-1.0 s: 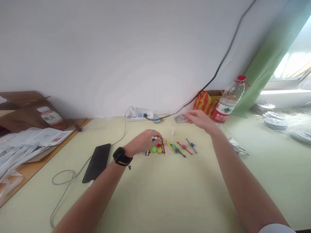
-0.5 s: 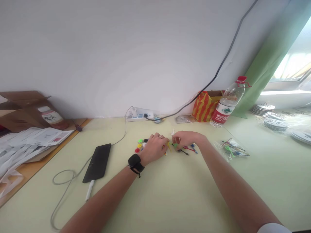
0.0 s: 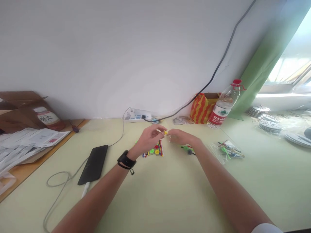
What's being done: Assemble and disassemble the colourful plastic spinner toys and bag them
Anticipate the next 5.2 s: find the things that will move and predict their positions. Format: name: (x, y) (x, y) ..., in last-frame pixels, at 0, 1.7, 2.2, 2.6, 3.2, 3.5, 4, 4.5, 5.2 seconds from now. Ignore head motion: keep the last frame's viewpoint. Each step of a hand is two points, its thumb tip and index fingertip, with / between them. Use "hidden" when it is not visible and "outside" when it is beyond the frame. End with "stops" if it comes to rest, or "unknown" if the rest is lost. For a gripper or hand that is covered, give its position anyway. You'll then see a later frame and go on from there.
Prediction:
yellow plastic disc: (166, 133) (167, 142) stops
yellow plastic stick: (167, 134) (174, 143) stops
white plastic disc: hidden (180, 139) (172, 132) (170, 130) (171, 139) (172, 142) stops
white plastic stick: hidden (180, 143) (173, 132) (170, 128) (177, 131) (177, 144) stops
green plastic disc: (186, 148) (186, 148) (186, 148) (186, 148) (186, 148) (186, 148) (187, 146) (188, 138) (168, 132)
green plastic stick: hidden hidden hidden hidden hidden hidden hidden (188, 139) (171, 130)
left hand: (165, 133)/(167, 132) (168, 140)/(170, 139) (174, 136)/(175, 128) (172, 132)/(174, 131) (173, 141)/(173, 139) (172, 144)/(173, 144) (172, 143)/(173, 142) (170, 140)/(173, 133) (172, 134)/(172, 132)
right hand: (172, 139)/(168, 135) (178, 137)/(181, 135) (169, 133)/(176, 131) (171, 132)/(170, 130) (176, 135)/(176, 133) (175, 143)/(176, 137) (186, 149)/(190, 145) (189, 140)/(191, 136) (171, 133)/(170, 131)

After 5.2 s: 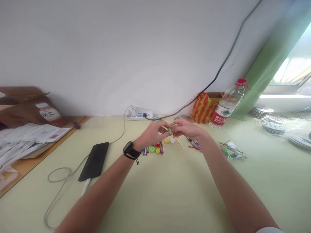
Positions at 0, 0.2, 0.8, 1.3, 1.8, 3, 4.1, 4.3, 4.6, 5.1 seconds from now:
green plastic disc: (170, 130) (169, 129) (169, 148) (168, 147) stops
green plastic stick: (172, 128) (171, 127) (185, 131) (182, 144) stops
black plastic disc: hidden hidden hidden (188, 130) (171, 126) (177, 145) (172, 144) stops
black plastic stick: (190, 141) (190, 141) (190, 141) (189, 132) (172, 126) (184, 134) (183, 142) stops
blue plastic disc: (197, 144) (197, 144) (197, 144) (197, 144) (197, 144) hidden (179, 126) (170, 125) (171, 125) (171, 130)
blue plastic stick: (198, 147) (198, 147) (198, 147) (198, 147) (198, 147) hidden (179, 127) (171, 125) (171, 124) (173, 126)
left hand: (173, 133)/(173, 131) (172, 134)/(172, 134) (171, 152)/(172, 151) (170, 146)/(171, 141) (172, 128)/(172, 125) (179, 149)/(182, 148) (176, 132)/(176, 126) (173, 128)/(172, 124) (173, 128)/(171, 124) (174, 132)/(174, 131)
right hand: (171, 132)/(171, 130) (172, 133)/(171, 132) (184, 138)/(185, 135) (190, 130)/(187, 129) (171, 126)/(172, 127) (183, 140)/(182, 137) (179, 127)/(178, 125) (171, 126)/(171, 125) (172, 125)/(169, 124) (173, 130)/(171, 130)

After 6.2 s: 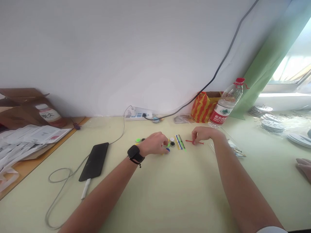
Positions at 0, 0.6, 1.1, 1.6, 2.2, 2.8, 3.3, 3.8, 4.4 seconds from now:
red plastic disc: (194, 142) (183, 139) (182, 145) (176, 152) hidden hidden hidden (171, 147) hidden
red plastic stick: (194, 142) (185, 139) (184, 147) (193, 136) (183, 140) (175, 143) (178, 146) stops
clear plastic bag: (235, 149) (235, 149) (235, 149) (235, 149) (235, 149) (235, 149) (235, 149) (217, 152) (208, 146)
left hand: (169, 153)/(168, 148) (181, 143)/(183, 132) (179, 144)/(179, 142) (176, 152)/(178, 152) (174, 148)/(176, 147) (174, 148)/(175, 146) (175, 150)/(175, 143) (175, 152)/(173, 141) (174, 149)/(172, 140)
right hand: (195, 145)/(195, 142) (175, 138)/(179, 132) (178, 142)/(178, 140) (185, 133)/(188, 133) (178, 144)/(174, 141) (176, 147)/(173, 147) (203, 132)/(206, 129) (212, 133)/(217, 135) (211, 132)/(211, 137)

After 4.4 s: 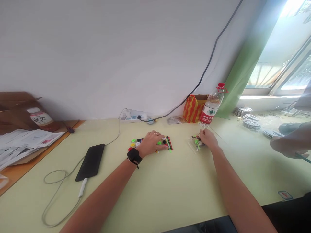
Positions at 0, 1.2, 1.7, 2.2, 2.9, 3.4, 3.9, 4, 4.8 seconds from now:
clear plastic bag: (197, 142) (201, 124) (187, 119) (176, 119) stops
red plastic disc: hidden (184, 139) (184, 139) (184, 139) (188, 136) (181, 129) (180, 134) (179, 134) (176, 138)
red plastic stick: hidden (183, 138) (183, 138) (183, 138) (187, 135) (179, 128) (179, 137) (179, 135) (183, 139)
left hand: (168, 147)/(166, 139) (164, 141)/(166, 135) (164, 141)/(165, 136) (166, 141)/(167, 137) (175, 136)/(175, 135) (182, 135)/(182, 132) (180, 139)/(180, 138) (179, 140)/(179, 140) (177, 143)/(178, 141)
right hand: (202, 131)/(202, 136) (207, 117)/(206, 114) (196, 118)/(193, 118) (184, 124)/(183, 121) (191, 143)/(190, 141) (178, 136)/(180, 129) (180, 138)/(178, 136) (181, 136)/(178, 137) (193, 142)/(197, 142)

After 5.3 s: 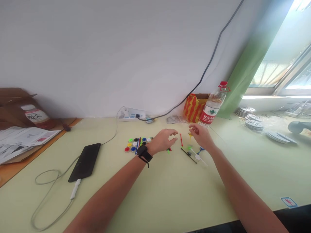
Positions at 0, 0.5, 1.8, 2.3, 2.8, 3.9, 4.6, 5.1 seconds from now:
yellow plastic disc: (191, 135) (176, 132) (178, 143) hidden hidden hidden (177, 139) (177, 139)
yellow plastic stick: (191, 134) (177, 132) (181, 137) (182, 140) stops
green plastic disc: (190, 150) (190, 150) hidden (190, 145) (179, 133) (178, 143) (174, 144) (174, 144)
green plastic stick: (191, 151) hidden hidden (190, 144) (180, 133) (190, 130) (183, 138) (183, 140)
left hand: (178, 140)/(180, 135) (181, 135)/(181, 131) (180, 148)/(179, 150) (178, 150)/(176, 149) (181, 136)/(183, 132) (179, 145)/(180, 145) (175, 146)/(177, 144) (173, 144)/(175, 145)
right hand: (190, 130)/(189, 129) (183, 128)/(185, 127) (186, 137)/(184, 135) (189, 145)/(192, 146) (181, 130)/(181, 132) (182, 131)/(183, 133) (182, 142)/(182, 139) (181, 142)/(178, 141)

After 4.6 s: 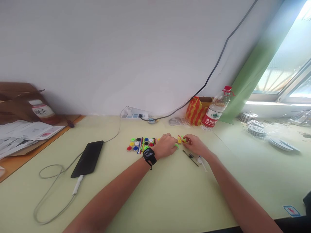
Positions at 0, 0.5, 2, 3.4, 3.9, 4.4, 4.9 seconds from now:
blue plastic disc: hidden hidden (181, 132) (180, 148) (180, 144) stops
blue plastic stick: hidden hidden (182, 134) (187, 141) hidden hidden hidden
black plastic disc: (190, 156) (190, 156) (190, 156) (190, 156) (191, 155) (184, 136) (177, 134)
black plastic stick: (190, 159) (190, 159) (190, 159) (190, 159) (191, 157) (183, 137) (176, 133)
left hand: (177, 147)/(178, 145) (175, 146)/(177, 146) (184, 137)/(181, 134) (181, 151)/(182, 148) (175, 145)/(177, 143) (184, 138)/(184, 132) (183, 137)/(178, 137)
right hand: (184, 144)/(183, 141) (183, 144)/(179, 143) (183, 136)/(181, 134) (187, 143)/(186, 143) (191, 153)/(189, 153) (184, 136)/(183, 133) (181, 137)/(179, 134)

